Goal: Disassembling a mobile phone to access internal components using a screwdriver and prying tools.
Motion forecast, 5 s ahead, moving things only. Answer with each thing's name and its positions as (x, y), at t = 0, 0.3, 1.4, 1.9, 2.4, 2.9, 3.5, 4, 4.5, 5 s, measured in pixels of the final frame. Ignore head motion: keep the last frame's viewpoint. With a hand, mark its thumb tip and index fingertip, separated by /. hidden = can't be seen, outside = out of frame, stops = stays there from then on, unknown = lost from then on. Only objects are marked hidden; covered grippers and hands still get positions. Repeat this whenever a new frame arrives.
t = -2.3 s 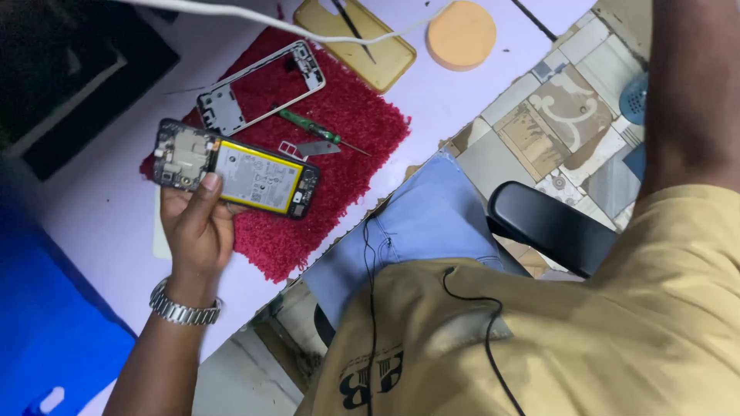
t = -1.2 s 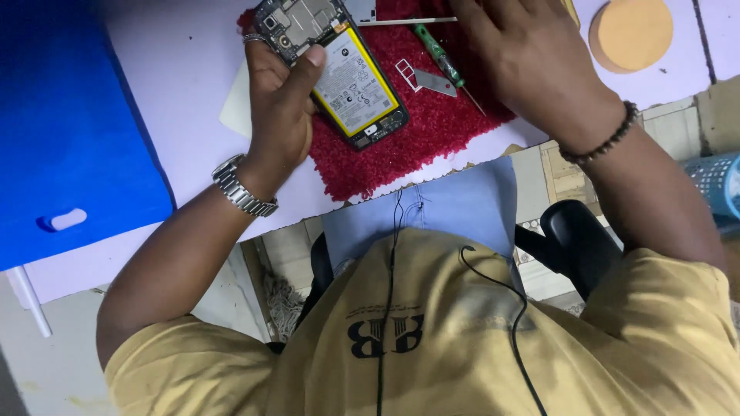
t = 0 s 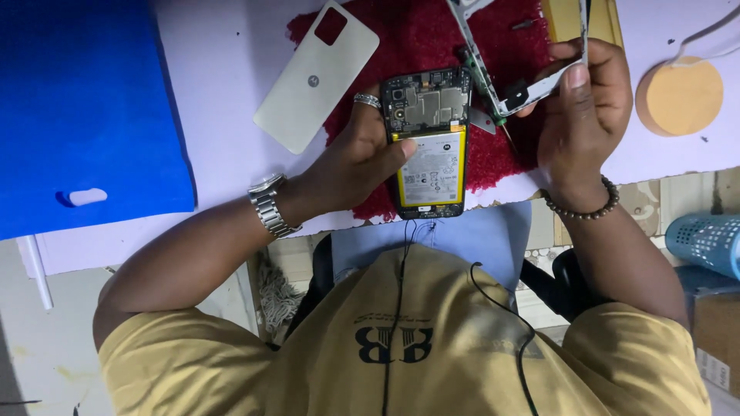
opened phone with yellow-edged battery: (428, 143) (426, 141) (413, 182) (407, 181) (401, 182) (400, 181) (405, 178) (418, 142) (397, 100) (401, 104)
white phone midframe: (523, 40) (532, 38) (504, 63) (503, 70) (503, 70) (503, 70) (503, 70) (513, 58) (408, 100) (401, 104)
left hand: (414, 146)/(403, 116) (411, 143)/(395, 121) (411, 171)/(429, 119) (410, 170)/(431, 127) (409, 170)/(430, 123) (408, 170)/(428, 121) (412, 164)/(426, 117) (406, 125)/(410, 88) (368, 84)/(365, 46) (382, 99)/(366, 54)
right hand: (576, 68)/(561, 53) (580, 61)/(568, 48) (554, 55)/(582, 40) (455, 143)/(458, 129) (448, 145)/(452, 136) (445, 154)/(442, 136) (455, 155)/(453, 155) (506, 77)/(541, 32) (404, 180)/(433, 120) (378, 205)/(417, 124)

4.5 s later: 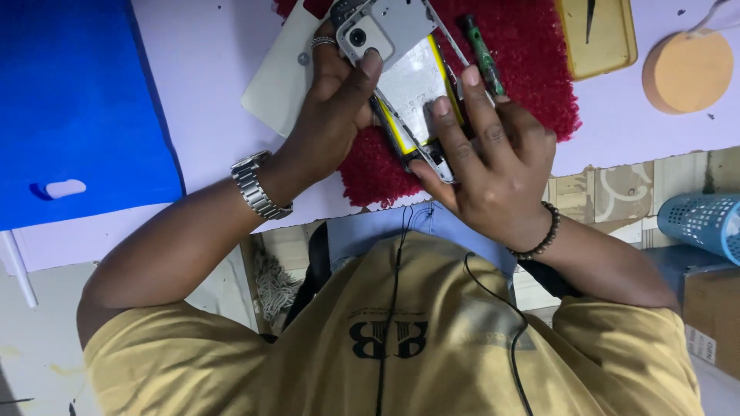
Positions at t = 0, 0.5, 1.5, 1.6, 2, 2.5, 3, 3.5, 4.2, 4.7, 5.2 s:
opened phone with yellow-edged battery: (399, 81) (404, 85) (400, 81) (402, 78) (436, 148) (432, 150) (403, 156) (412, 164) (415, 86) (426, 113) (448, 88)
white phone midframe: (412, 81) (404, 85) (400, 81) (402, 78) (436, 148) (433, 150) (403, 156) (413, 164) (415, 86) (426, 114) (449, 86)
left hand: (369, 63)/(363, 21) (384, 80)/(365, 30) (375, 70)/(368, 18) (379, 71)/(378, 26) (417, 125)/(429, 100) (415, 124)/(431, 94) (412, 110)/(438, 85) (406, 119)/(446, 103) (396, 85)/(405, 85) (385, 102)/(415, 117) (406, 88)/(409, 43)
right hand: (407, 167)/(439, 102) (380, 194)/(422, 107) (414, 170)/(448, 92) (439, 156)/(463, 85) (486, 107)/(481, 110) (478, 88)/(471, 118) (470, 127)/(476, 82) (490, 126)/(475, 122) (480, 95)/(491, 96) (437, 127)/(436, 110) (479, 110)/(473, 93)

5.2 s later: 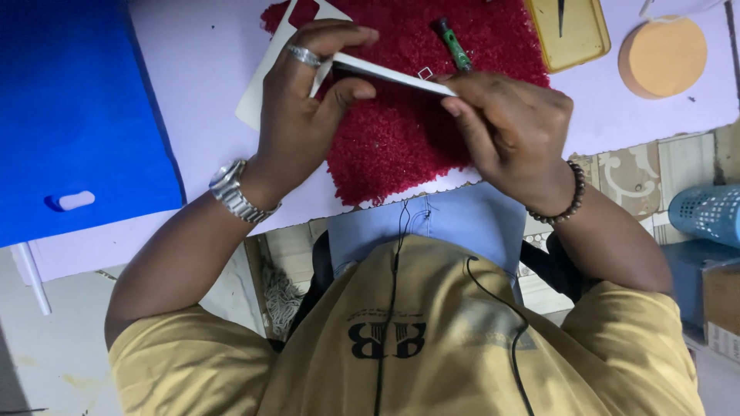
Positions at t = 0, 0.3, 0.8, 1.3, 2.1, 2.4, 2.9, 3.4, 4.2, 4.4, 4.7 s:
opened phone with yellow-edged battery: (416, 83) (414, 85) (401, 139) (409, 132) (405, 127) (407, 119) (396, 82) (403, 66) (404, 130) (410, 105) (392, 92)
white phone midframe: (416, 81) (413, 83) (401, 139) (409, 132) (405, 127) (407, 119) (396, 79) (404, 56) (404, 130) (410, 105) (392, 92)
left hand: (377, 85)/(377, 44) (360, 74)/(370, 66) (376, 121)/(402, 123) (401, 137)/(399, 89) (376, 111)/(394, 118) (390, 112)/(404, 101) (345, 80)/(375, 69) (347, 64)/(351, 50) (387, 109)/(398, 100) (367, 85)/(369, 68) (301, 59)/(396, 38)
right hand: (447, 102)/(441, 86) (447, 103)/(440, 88) (405, 152)/(417, 119) (432, 143)/(436, 120) (418, 147)/(424, 115) (427, 135)/(430, 117) (486, 85)/(479, 80) (469, 86)/(480, 79) (420, 172)/(419, 161) (403, 175)/(395, 166) (396, 168)/(377, 151)

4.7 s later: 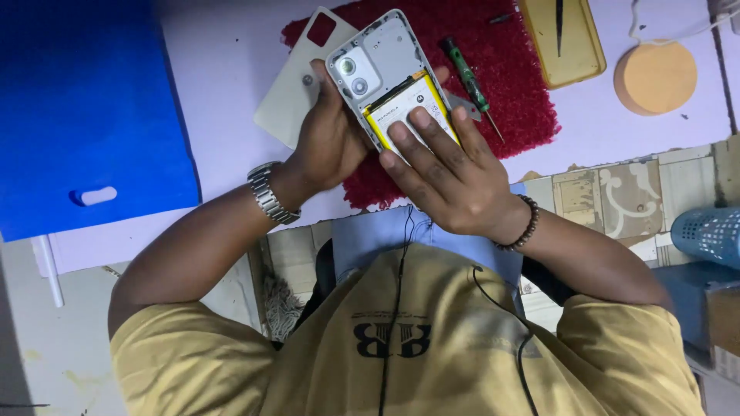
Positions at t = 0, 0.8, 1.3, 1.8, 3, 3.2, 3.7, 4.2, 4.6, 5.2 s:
opened phone with yellow-edged battery: (400, 102) (389, 126) (397, 116) (388, 117) (396, 119) (393, 116) (351, 105) (349, 105) (358, 109) (357, 146)
white phone midframe: (400, 102) (389, 126) (397, 116) (388, 117) (401, 116) (395, 116) (351, 105) (349, 105) (358, 109) (357, 146)
green screwdriver: (472, 86) (472, 86) (472, 86) (472, 86) (472, 86) (472, 86) (472, 86) (486, 78) (493, 73) (506, 67)
left hand: (318, 69)/(405, 53) (338, 101)/(408, 67) (358, 85)/(368, 41) (362, 115)/(359, 23) (393, 116)/(360, 54) (388, 124)/(362, 37) (348, 61)/(363, 24) (351, 29)/(388, 48) (352, 40)/(385, 55) (385, 112)/(384, 81)
right hand: (402, 173)/(385, 155) (398, 195)/(389, 162) (427, 170)/(428, 132) (413, 182)/(415, 145) (419, 170)/(419, 130) (412, 172)/(410, 130) (428, 145)/(433, 101) unknown

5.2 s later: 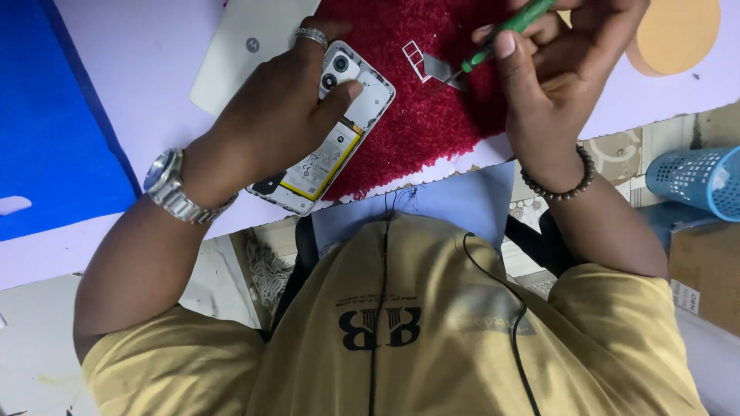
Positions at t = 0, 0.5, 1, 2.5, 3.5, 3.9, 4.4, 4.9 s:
opened phone with yellow-edged battery: (321, 129) (324, 146) (324, 146) (323, 146) stops
white phone midframe: (321, 129) (324, 146) (324, 146) (323, 146) stops
green screwdriver: (503, 31) (473, 43) (467, 45) (472, 45) (422, 105) (431, 104) (413, 115) (431, 111)
left hand: (352, 87)/(348, 43) (356, 110)/(371, 67) (357, 109)/(368, 66) (356, 110)/(372, 59) (362, 104)/(368, 75) (363, 104)/(371, 64) stops
right hand: (506, 28)/outside (465, 50)/outside (457, 51)/outside (456, 61)/outside (407, 124)/(412, 81) (406, 130)/(406, 88) (407, 134)/(400, 106) (414, 130)/(439, 82)

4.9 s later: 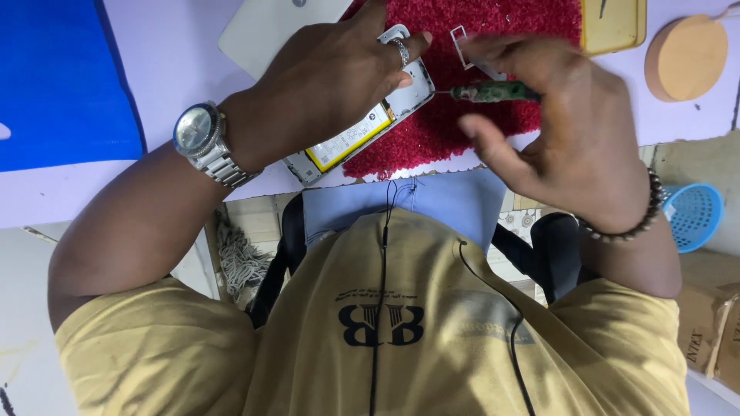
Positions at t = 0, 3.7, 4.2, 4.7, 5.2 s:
opened phone with yellow-edged battery: (354, 116) (415, 108) stops
white phone midframe: (354, 116) (415, 108) stops
green screwdriver: (497, 91) (509, 22) (565, 25) (617, 126) (613, 123)
left hand: (404, 82)/(422, 42) (471, 37)/(459, 47) (473, 37)/(463, 40) (478, 51)/(475, 55) (480, 57)/(476, 60)
right hand: (469, 112)/(507, 65) outside/(619, 30) (550, 26)/(667, 6) (682, 128)/(595, 93) (583, 148)/outside

